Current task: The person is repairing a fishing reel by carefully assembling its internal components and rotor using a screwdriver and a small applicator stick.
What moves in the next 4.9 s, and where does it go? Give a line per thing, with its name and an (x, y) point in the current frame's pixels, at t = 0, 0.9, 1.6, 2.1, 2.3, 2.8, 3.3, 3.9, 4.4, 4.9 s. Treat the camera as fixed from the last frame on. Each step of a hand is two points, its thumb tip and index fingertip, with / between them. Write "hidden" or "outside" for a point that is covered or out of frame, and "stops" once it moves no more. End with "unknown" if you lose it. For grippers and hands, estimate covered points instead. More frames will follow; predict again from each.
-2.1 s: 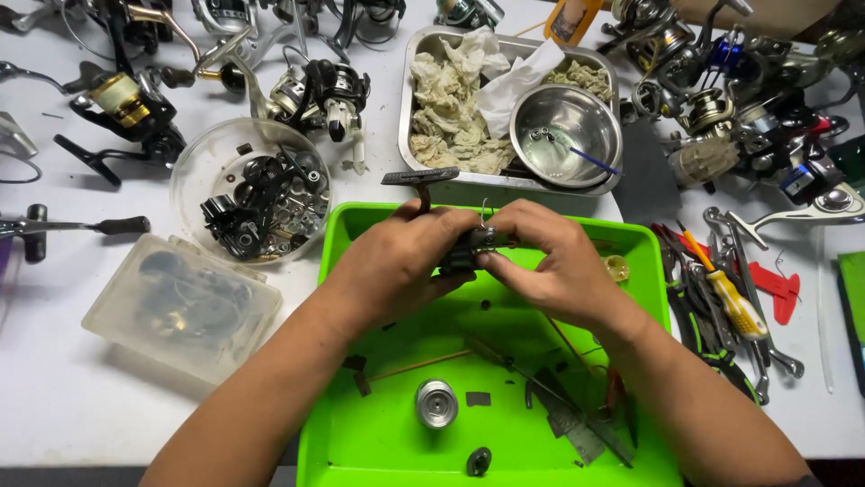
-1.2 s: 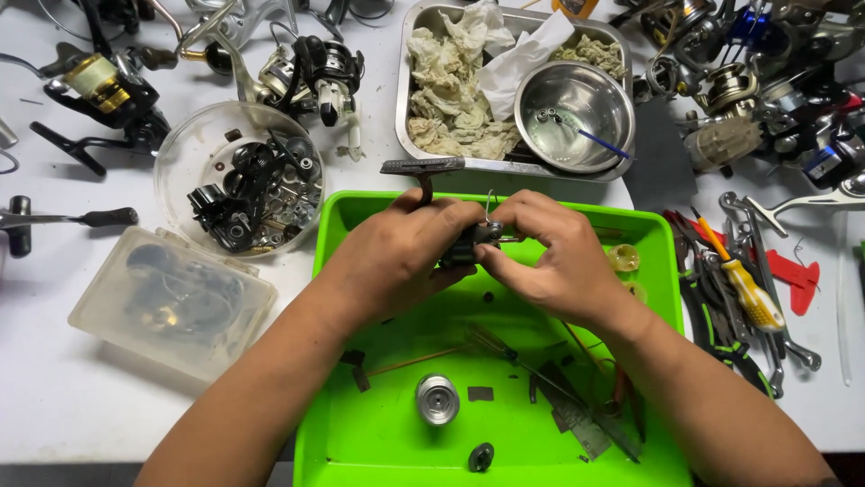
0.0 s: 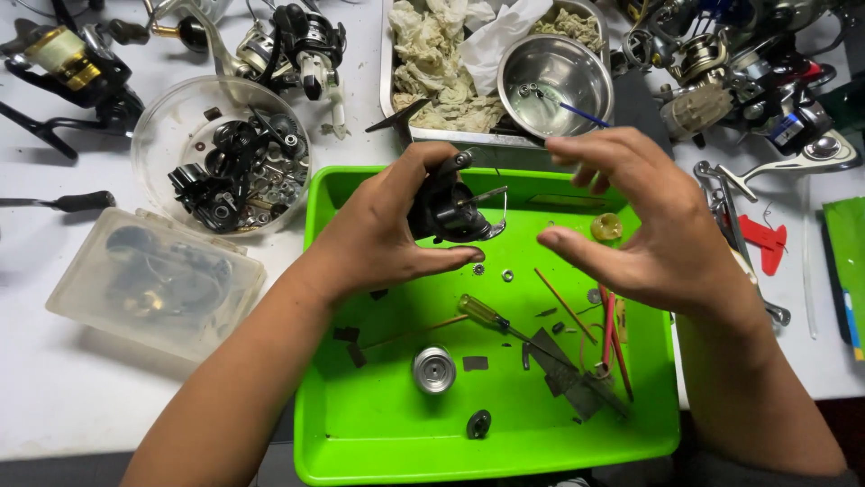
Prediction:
black fishing reel body: (422, 206) (440, 235) (371, 233) (327, 339) (329, 339) (330, 339) (330, 335) (351, 356) stops
reel rotor with wire bail: (459, 210) (495, 230) (539, 184) (512, 209) (495, 219) (490, 223) (488, 226) (504, 219) (492, 209) (452, 200)
left hand: (474, 259)/(456, 163) (459, 268)/(465, 126) (410, 254)/(375, 135) (385, 350)/(382, 281) (386, 351)/(377, 283) (406, 347)/(382, 284) (401, 354)/(378, 286) (493, 240)/(462, 122) (492, 244)/(509, 180) (432, 207)/(450, 184)
right hand: (543, 236)/(552, 141) (495, 277)/(500, 166) (537, 226)/(589, 88) (509, 252)/(557, 111) (490, 255)/(525, 128) (489, 263)/(512, 135) (489, 264)/(505, 140) (488, 258)/(543, 158) (542, 270)/(594, 142) (508, 206)/(507, 198)

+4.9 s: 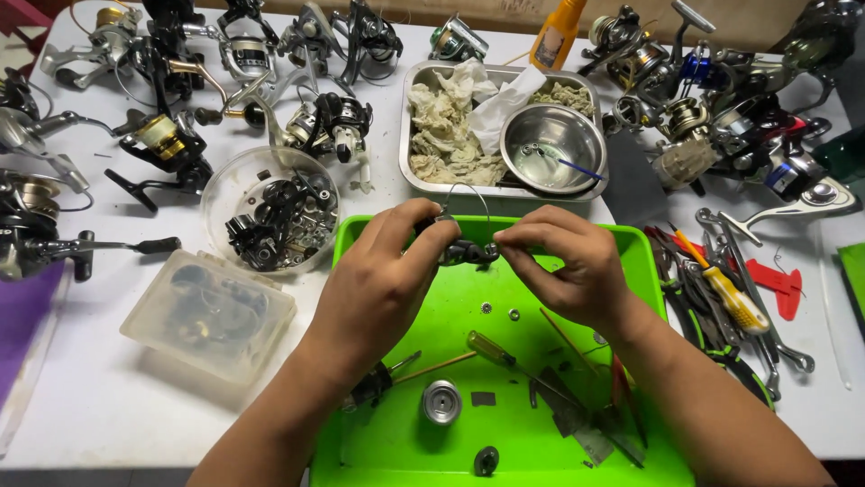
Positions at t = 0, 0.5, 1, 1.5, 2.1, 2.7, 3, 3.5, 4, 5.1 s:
reel rotor with wire bail: (451, 241) (442, 240) (440, 242) (434, 237) (435, 236) (430, 235) (429, 232) (427, 228) (431, 235) (435, 239)
thin wooden applicator stick: (431, 368) (431, 368) (431, 368) (431, 368) (431, 368) (425, 369) (452, 350) (583, 286) (609, 259) (574, 246)
screwdriver with translucent yellow handle: (511, 363) (511, 363) (511, 363) (511, 363) (511, 363) (557, 397) (589, 420) (520, 331) stops
left hand: (434, 246)/(448, 227) (419, 249)/(446, 236) (432, 256)/(450, 243) (448, 259)/(448, 234) (444, 255)/(448, 238) (440, 256)/(441, 239) (438, 252)/(439, 233) (435, 248)/(438, 229) (439, 260)/(439, 236) (453, 271)/(447, 235)
right hand: (501, 246)/(499, 239) (503, 250)/(496, 247) (591, 330)/(584, 311) (608, 343)/(604, 336) (686, 345)/(685, 333) (459, 358)/(466, 355) (494, 339)/(500, 333) (597, 279)/(590, 278) (575, 267)/(563, 264) (523, 259)/(529, 249)

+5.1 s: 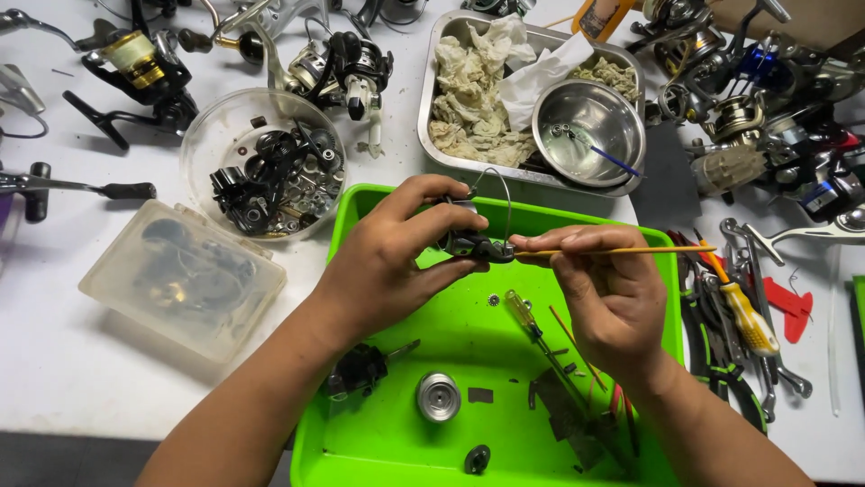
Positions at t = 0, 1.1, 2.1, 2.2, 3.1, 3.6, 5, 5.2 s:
thin wooden applicator stick: (615, 252) (610, 262) (605, 273) (606, 272) (609, 276) (608, 278) stops
right hand: (560, 261)/(570, 252) (556, 265)/(564, 260) (550, 274)/(556, 268) (550, 274)/(556, 268) (553, 276)/(559, 270) (550, 276)/(556, 270) (549, 275)/(554, 269) (543, 275)/(546, 268)

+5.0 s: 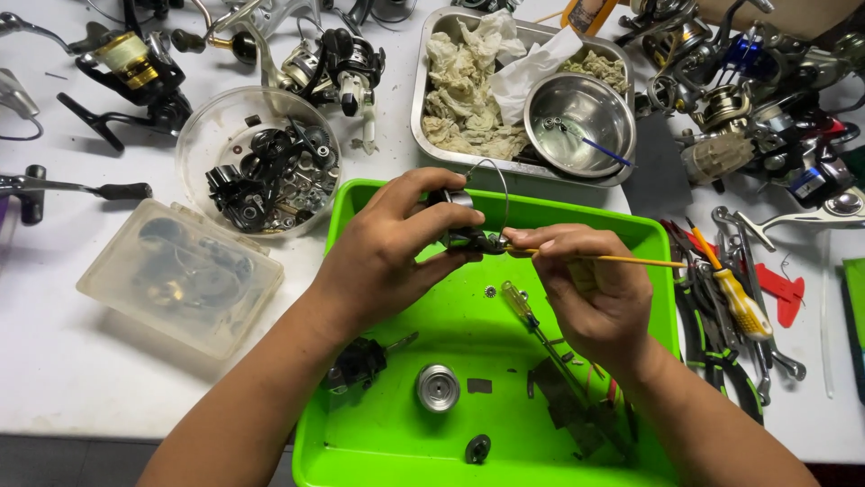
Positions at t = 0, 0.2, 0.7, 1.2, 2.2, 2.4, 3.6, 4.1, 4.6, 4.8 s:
thin wooden applicator stick: (597, 257) (593, 260) (596, 255) (596, 261) (603, 267) (599, 265) (601, 268) (599, 271) (640, 249) (655, 231)
right hand: (543, 262)/(547, 256) (537, 263)/(539, 255) (545, 259)/(548, 254) (541, 265)/(546, 259) (546, 270)/(551, 262) (543, 264)/(549, 260) (544, 266)/(548, 263) (542, 269)/(544, 264) (583, 246)/(594, 236) (592, 240)/(606, 221)

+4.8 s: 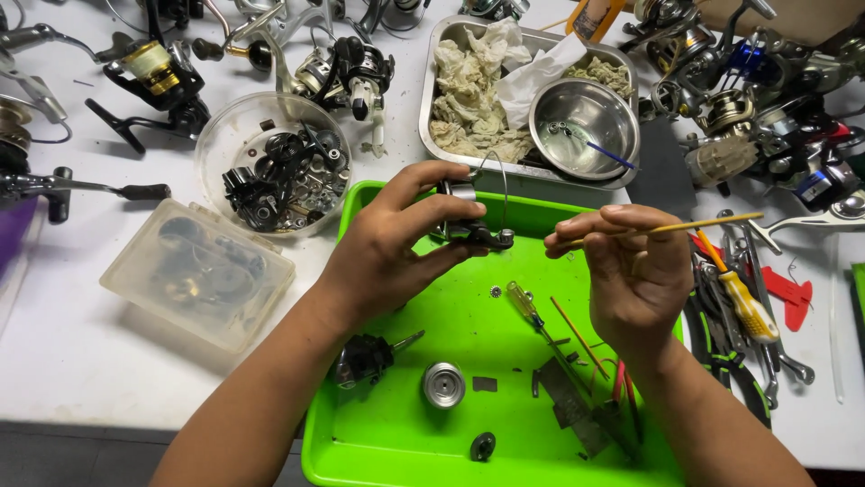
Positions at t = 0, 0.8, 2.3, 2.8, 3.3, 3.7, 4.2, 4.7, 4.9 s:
thin wooden applicator stick: (655, 230) (570, 233) (652, 226) (634, 250) (631, 254) (625, 259) stops
right hand: (594, 239)/(609, 220) (524, 251)/(530, 231) (630, 211)/(578, 222) (570, 238)/(563, 232) (560, 251)/(560, 239) (553, 256)/(554, 245) stops

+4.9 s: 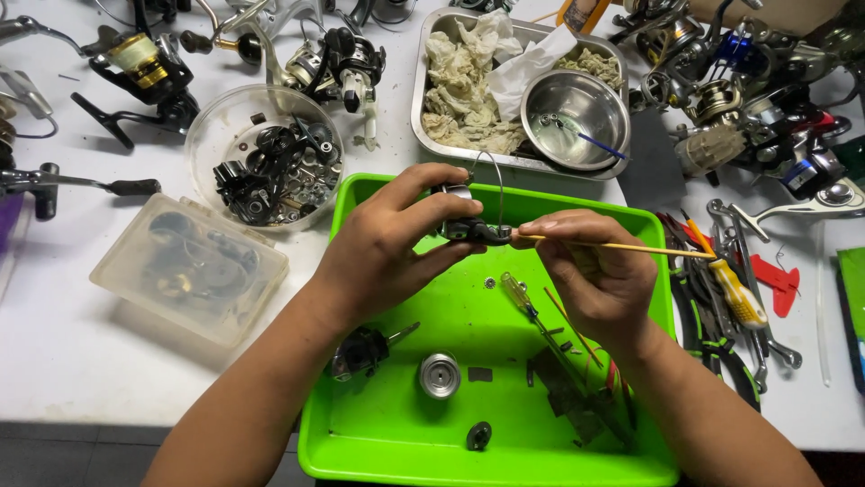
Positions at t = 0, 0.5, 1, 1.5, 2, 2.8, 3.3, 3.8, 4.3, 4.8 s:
right hand: (545, 246)/(546, 233) (547, 254)/(551, 242) (548, 254)/(550, 240) (544, 253)/(549, 240) (547, 254)/(555, 241) (539, 256)/(549, 243) (536, 250)/(540, 247) (533, 252)/(538, 247) (540, 249)/(543, 245) (533, 254)/(540, 252)

